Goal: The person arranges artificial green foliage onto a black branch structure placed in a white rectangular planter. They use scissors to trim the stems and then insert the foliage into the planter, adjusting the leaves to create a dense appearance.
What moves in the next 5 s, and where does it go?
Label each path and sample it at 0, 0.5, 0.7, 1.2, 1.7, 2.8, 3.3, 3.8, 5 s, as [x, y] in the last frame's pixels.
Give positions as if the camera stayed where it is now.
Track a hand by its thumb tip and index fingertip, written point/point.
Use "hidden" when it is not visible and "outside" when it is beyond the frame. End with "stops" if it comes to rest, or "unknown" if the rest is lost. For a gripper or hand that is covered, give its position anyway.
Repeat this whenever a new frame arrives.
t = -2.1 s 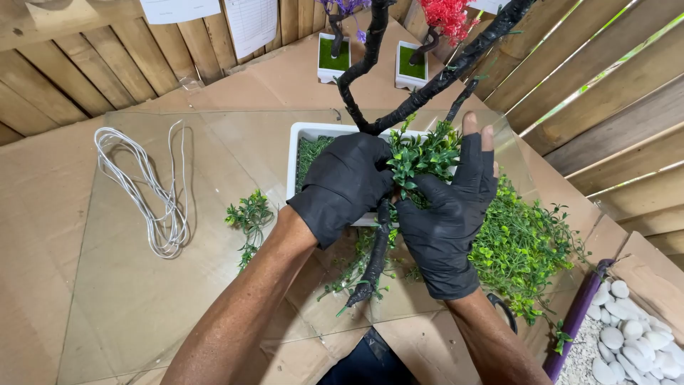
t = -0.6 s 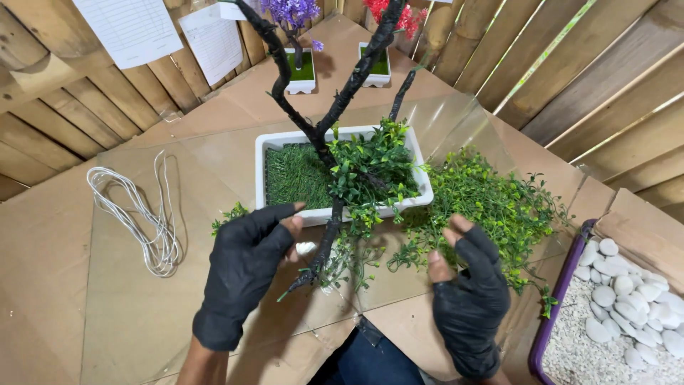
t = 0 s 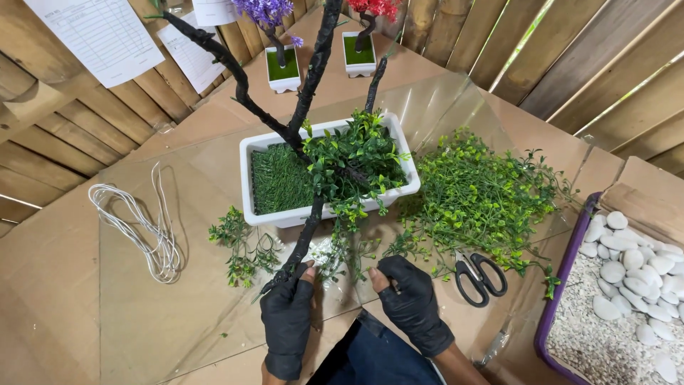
left hand: [311, 278]/[308, 269] [330, 282]/[317, 266] [327, 281]/[320, 268] [332, 291]/[311, 261] [322, 281]/[317, 266] [322, 283]/[316, 269] [322, 284]/[316, 268] [322, 285]/[316, 270] [306, 290]/[282, 276]

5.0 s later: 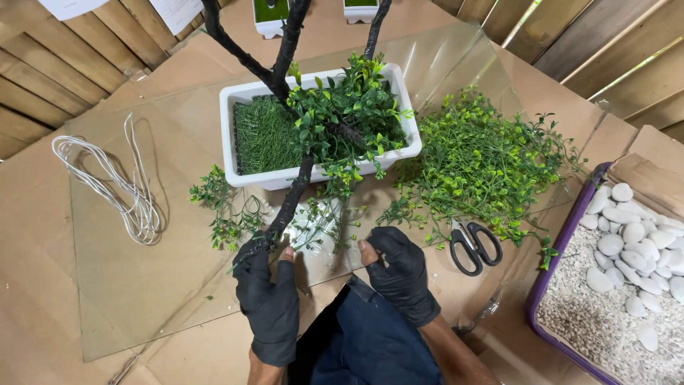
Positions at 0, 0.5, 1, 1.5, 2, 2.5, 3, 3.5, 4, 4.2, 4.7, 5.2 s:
small green artificial leaf sprig: [397, 211] [397, 211] [397, 211] [397, 211] [397, 211] [395, 210] [388, 208] [395, 223] [387, 221] [387, 222] [406, 222] [403, 222]
left hand: [291, 256]/[266, 241] [348, 245]/[349, 234] [329, 246]/[330, 226] [323, 239]/[324, 218] [373, 240]/[376, 231] [375, 219]/[365, 210] [373, 218]/[365, 207] [374, 224]/[366, 212] [374, 227]/[365, 218] [375, 231]/[368, 218] [392, 231]/[389, 202] [389, 232]/[387, 203]
right hand: [364, 241]/[368, 248] [383, 236]/[388, 213] [378, 233]/[380, 222] [363, 247]/[363, 241] [406, 239]/[386, 243] [421, 234]/[404, 225] [390, 229]/[387, 222] [376, 232]/[389, 236] [386, 232]/[387, 234] [387, 230]/[386, 237] [392, 222]/[402, 219] [384, 228]/[394, 220]

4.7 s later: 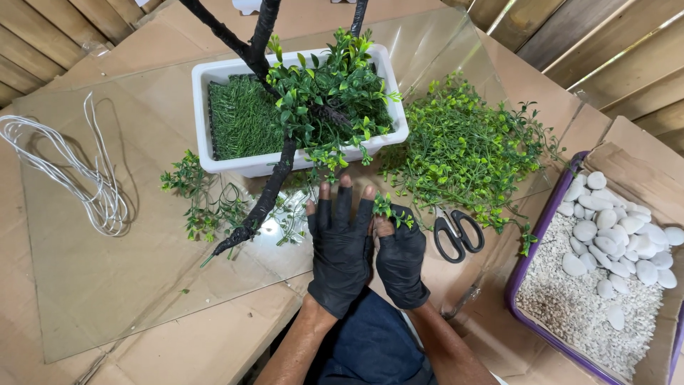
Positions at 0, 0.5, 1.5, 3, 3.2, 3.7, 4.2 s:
small green artificial leaf sprig: [390, 211] [386, 211] [370, 207] [357, 205] [347, 203] [348, 202] [350, 216]
left hand: [376, 219]/[374, 190] [373, 221]/[371, 191] [358, 219]/[349, 210] [357, 217]/[343, 199] [353, 213]/[338, 195] [352, 215]/[336, 198] [361, 220]/[349, 212]
right hand: [376, 211]/[386, 208] [367, 217]/[378, 208] [368, 217]/[364, 230] [370, 224]/[369, 220] [369, 226]/[366, 220] [357, 227]/[367, 217] [360, 223]/[374, 213]

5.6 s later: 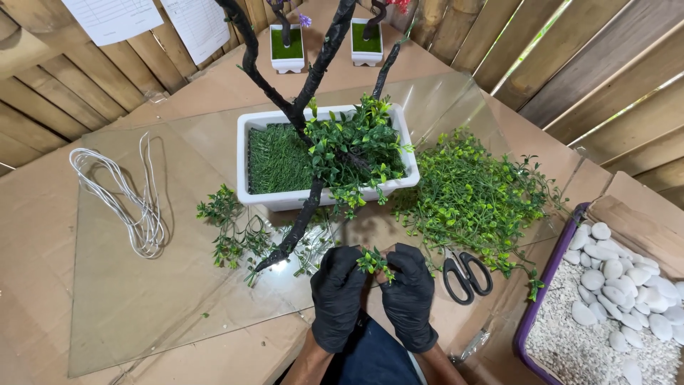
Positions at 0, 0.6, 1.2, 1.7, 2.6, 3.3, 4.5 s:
small green artificial leaf sprig: [374, 263] [442, 238] [431, 153] [395, 143] [361, 153] [338, 150] [336, 147]
left hand: [361, 265]/[359, 251] [371, 252]/[368, 228] [365, 202]/[347, 161] [365, 194]/[351, 158] [358, 203]/[343, 179] [363, 201]/[348, 182] [357, 200]/[342, 171]
right hand: [380, 265]/[385, 257] [434, 254]/[416, 234] [407, 169]/[413, 159] [382, 153]/[391, 166] [375, 155]/[377, 138] [359, 152]/[366, 140] [357, 143]/[366, 131]

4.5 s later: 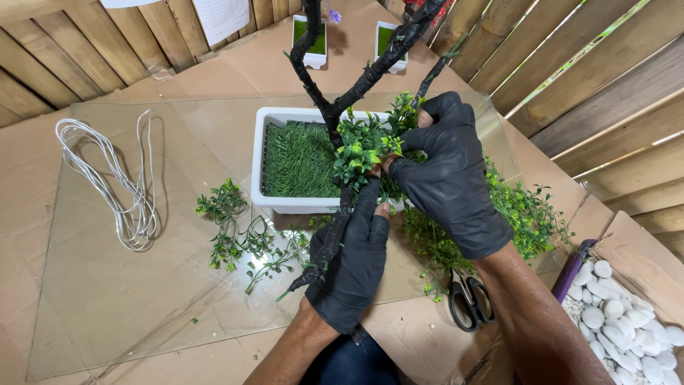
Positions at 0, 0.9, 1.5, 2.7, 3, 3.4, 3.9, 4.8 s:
left hand: [382, 215]/[371, 183] [383, 210]/[369, 178] [373, 217]/[381, 188] [385, 209]/[370, 176] [385, 209]/[374, 169] [386, 209]/[372, 170] [384, 204]/[376, 166] [369, 194]/[367, 168]

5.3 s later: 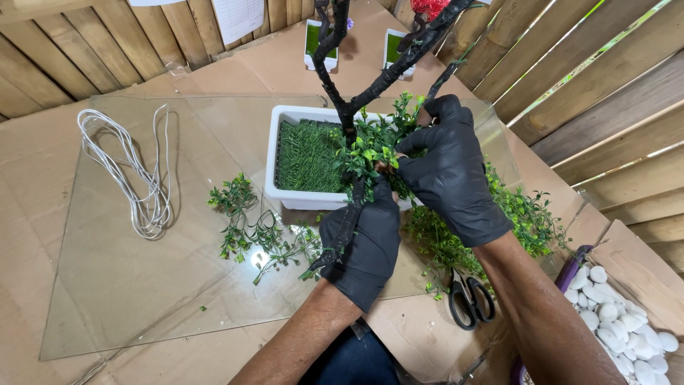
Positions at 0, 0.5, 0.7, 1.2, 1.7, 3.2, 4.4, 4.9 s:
small green artificial leaf sprig: [371, 155] [374, 161] [376, 168] stops
left hand: [396, 202]/[374, 182] [404, 212]/[382, 187] [407, 240]/[401, 197] [359, 285]/[363, 262] [355, 280]/[352, 260] [368, 275]/[371, 257] [367, 282]/[362, 267] [365, 279]/[360, 263]
right hand: [389, 148]/[398, 139] [396, 156]/[408, 145] [440, 164]/[445, 158] [424, 266]/[422, 262] [384, 271]/[385, 272] [374, 277]/[377, 268] [399, 270]/[400, 259] [469, 204]/[484, 188]

